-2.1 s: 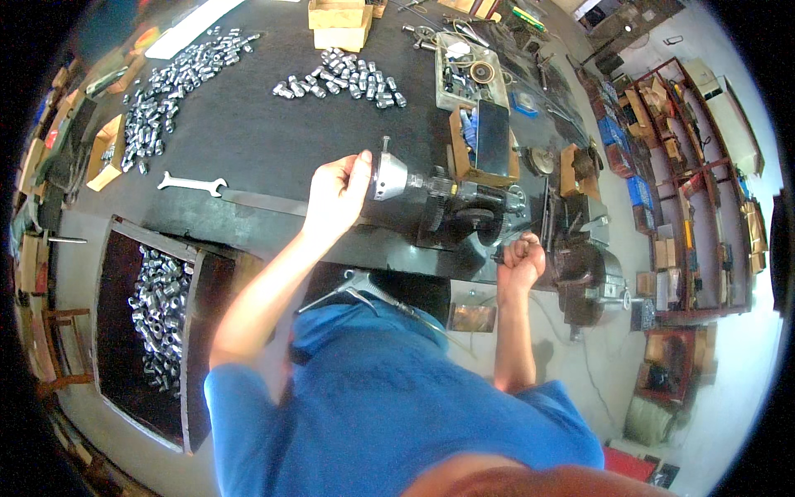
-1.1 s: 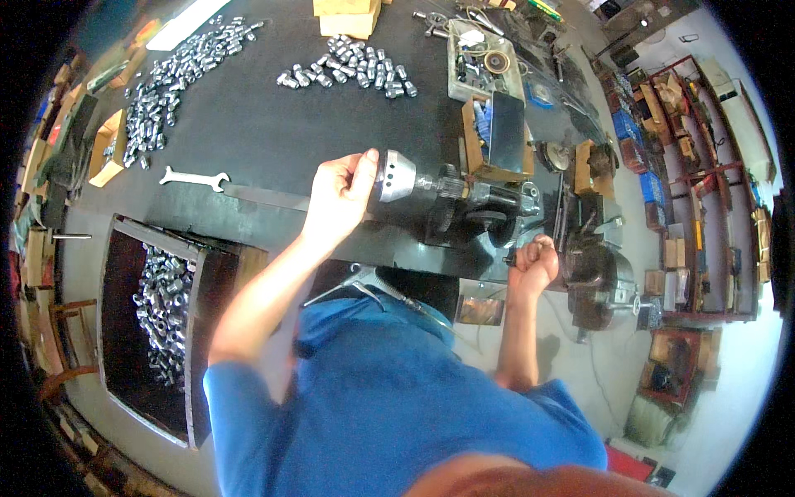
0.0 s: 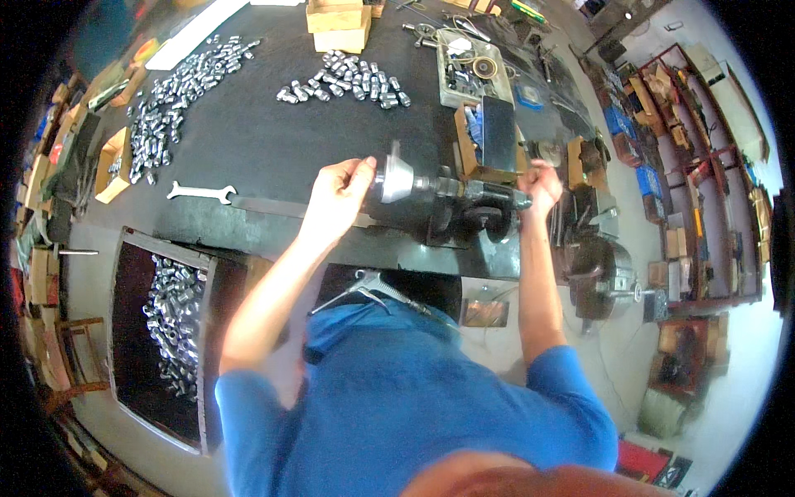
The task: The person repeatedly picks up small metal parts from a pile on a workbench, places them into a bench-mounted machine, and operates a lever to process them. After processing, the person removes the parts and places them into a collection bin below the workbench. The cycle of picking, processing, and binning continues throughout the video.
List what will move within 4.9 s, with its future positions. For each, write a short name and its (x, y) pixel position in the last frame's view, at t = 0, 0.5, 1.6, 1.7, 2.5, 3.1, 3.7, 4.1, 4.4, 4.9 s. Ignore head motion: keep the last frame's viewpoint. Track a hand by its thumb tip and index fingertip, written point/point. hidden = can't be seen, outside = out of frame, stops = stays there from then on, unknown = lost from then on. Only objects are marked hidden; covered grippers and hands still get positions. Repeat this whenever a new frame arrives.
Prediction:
threaded steel hex fitting: (378, 178) (336, 191) (385, 275) (388, 275) (397, 272) (398, 273) (403, 271) (400, 269) (397, 272) (397, 280)
black machine crank handle: (523, 181) (527, 259) (518, 255) stops
left hand: (373, 160)/(375, 183) (322, 181)/(339, 201) (360, 267)/(393, 279) (361, 267)/(391, 275) (380, 277)/(404, 267) (386, 280)/(402, 264) (391, 276)/(409, 264) (382, 282)/(393, 265) (384, 283)/(393, 266) (369, 279)/(405, 280)
right hand: (542, 168)/(534, 164) (558, 251)/(552, 237) (406, 325)/(390, 290) (407, 324)/(393, 289) (418, 315)/(408, 286) (418, 316)/(409, 289) (423, 322)/(404, 287) (444, 322)/(417, 276) (425, 307)/(414, 277) (436, 308)/(419, 280)

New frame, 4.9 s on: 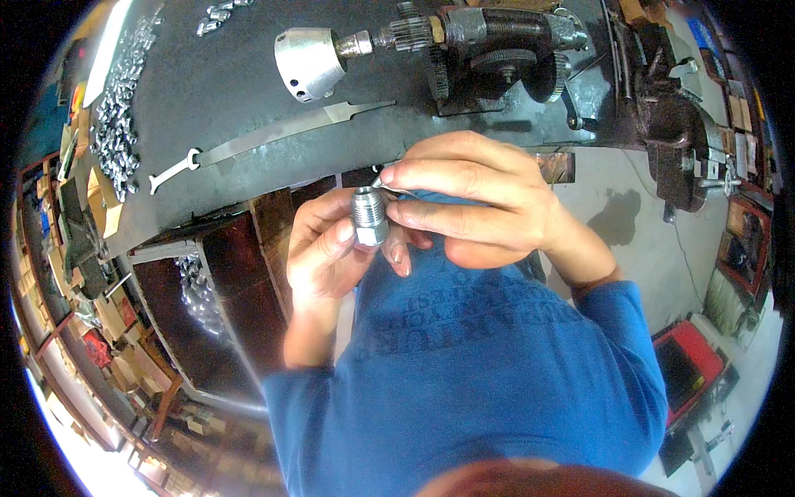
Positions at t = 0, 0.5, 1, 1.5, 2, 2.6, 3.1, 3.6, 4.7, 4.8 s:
threaded steel hex fitting: (369, 215) (370, 188) (359, 186) (361, 185) (392, 186) (395, 187) (389, 179) (351, 178) (314, 207) (315, 206)
metal air blow gun: (393, 180) (393, 180) (393, 180) (393, 180) (393, 180) (393, 180) (393, 180) (393, 180) (464, 187) (465, 188)
left hand: (322, 232)/(391, 202) (345, 205)/(384, 174) (312, 188)/(374, 152) (307, 179)/(374, 147) (351, 180)/(377, 151) (400, 210)/(380, 160) (381, 200)/(377, 160) (316, 184)/(355, 148) (325, 218)/(313, 196) (328, 217)/(315, 196)
right hand: (442, 245)/(406, 205) (418, 218)/(376, 188) (434, 211)/(386, 185) (444, 218)/(412, 193) (446, 222)/(421, 194) (464, 205)/(407, 185) (437, 210)/(397, 178) (444, 206)/(408, 170) (472, 213)/(469, 202) (471, 214)/(472, 205)

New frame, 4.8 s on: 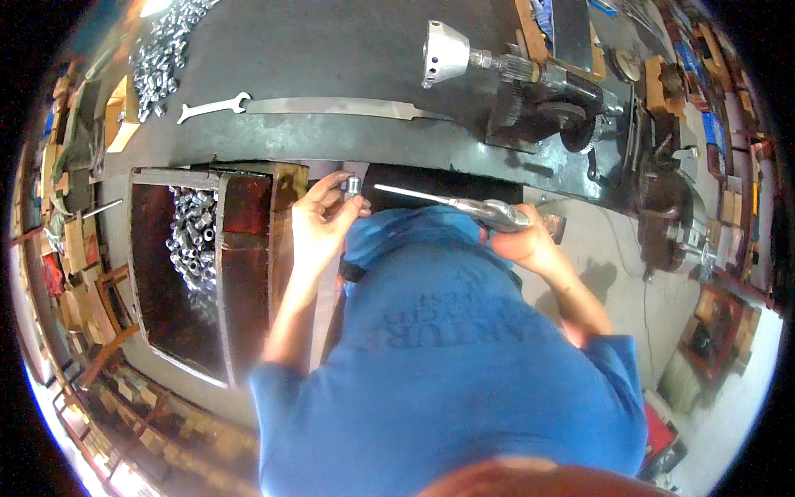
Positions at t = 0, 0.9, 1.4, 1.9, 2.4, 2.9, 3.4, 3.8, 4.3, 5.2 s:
threaded steel hex fitting: (352, 186) (351, 195) (361, 194) (353, 198) (356, 200) (352, 183) (363, 184) (369, 195) (363, 193) (360, 209)
metal air blow gun: (487, 211) (561, 218) (521, 223) (487, 218) (467, 209) (477, 202) (485, 204) (484, 208) (485, 210) (477, 211)
left hand: (361, 200)/(353, 178) (367, 204)/(351, 189) (372, 205)/(361, 188) (360, 207)/(350, 191) (366, 209)/(357, 194) (352, 192)/(353, 175) (361, 196)/(365, 171) (364, 206)/(374, 179) (361, 203)/(367, 180) (358, 202)/(360, 206)
right hand: (486, 235)/(487, 229) (566, 239)/(565, 235) (532, 245)/(533, 240) (506, 247)/(515, 243) (484, 235)/(492, 231) (487, 230)/(490, 230) (495, 230)/(503, 229) stops

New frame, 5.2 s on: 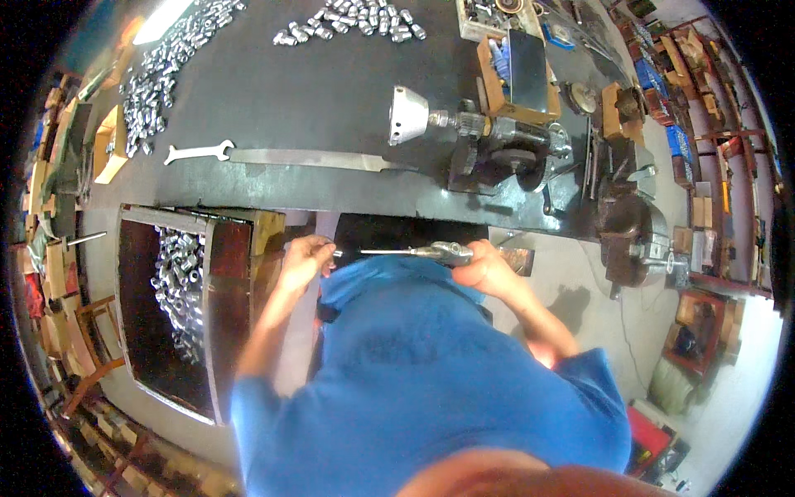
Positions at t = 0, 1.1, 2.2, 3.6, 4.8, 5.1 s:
threaded steel hex fitting: (335, 253) (388, 117) stops
metal air blow gun: (442, 252) (391, 229) stops
black machine crank handle: (550, 211) (550, 222) (555, 133) (549, 171) (549, 211) (555, 209)
left hand: (333, 248)/(334, 251) (380, 106)/(387, 111) (387, 100)/(387, 101) (384, 93)/(386, 99) (383, 94)/(386, 98) (385, 91)/(393, 107)
right hand: (459, 273)/(469, 269) (573, 222)/(565, 218) (565, 128)/(562, 120) (562, 144)/(556, 142) (583, 191)/(578, 188) (597, 191)/(590, 186)

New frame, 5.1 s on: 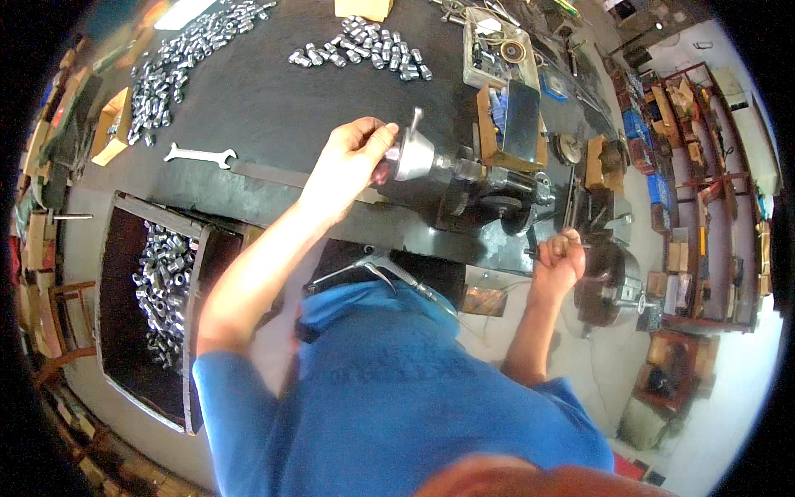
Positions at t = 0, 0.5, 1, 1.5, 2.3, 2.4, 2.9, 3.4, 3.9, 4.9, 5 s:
black machine crank handle: (534, 252) (563, 232) (529, 226) hidden hidden hidden (528, 229) (528, 229) (528, 231) (524, 243) (525, 244)
left hand: (394, 130)/(398, 145) (401, 135)/(395, 155) (391, 126)/(392, 163) (386, 126)/(386, 159) (139, 323)/(131, 327) (140, 299)/(127, 293) (148, 309)/(147, 300) (169, 263)/(157, 248) (176, 357)/(172, 339) (290, 57)/(295, 47) (290, 58)/(290, 51)
right hand: (574, 236)/(568, 232) (597, 211)/(591, 208) (545, 208)/(540, 207) (595, 222)/(588, 219) (547, 216)/(543, 213) (547, 216)/(544, 213) (549, 215)/(545, 213) (547, 213)/(545, 210) (547, 213)/(543, 211) (546, 222)/(540, 221) (548, 222)/(538, 222)

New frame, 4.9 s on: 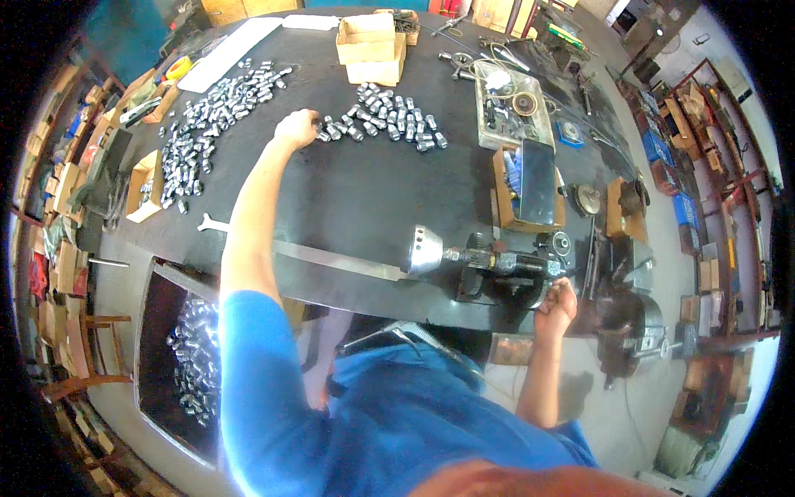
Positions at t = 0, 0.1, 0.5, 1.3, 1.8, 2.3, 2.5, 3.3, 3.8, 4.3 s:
black machine crank handle: (544, 304) (545, 305) (539, 303) (543, 308) (544, 297) (571, 284) (569, 246) (544, 291) (541, 300) (542, 303)
threaded steel hex fitting: (316, 124) (312, 124) (298, 131) (409, 244) stops
left hand: (312, 127)/(317, 115) (312, 128)/(312, 120) (312, 142)/(306, 139) (405, 238)/(410, 231) (406, 235)/(410, 235) (401, 235)/(406, 231) (406, 233)/(408, 232) (408, 224)/(404, 232) (410, 223)/(406, 234) (403, 228)/(404, 233)
right hand: (566, 282)/(560, 282) (567, 282)/(558, 283) (565, 281)/(556, 278) (571, 289)/(564, 288) (565, 274)/(559, 274) (612, 257)/(604, 259) (599, 221)/(591, 221) (560, 260)/(556, 254) (566, 279)/(560, 280) (568, 282)/(562, 282)

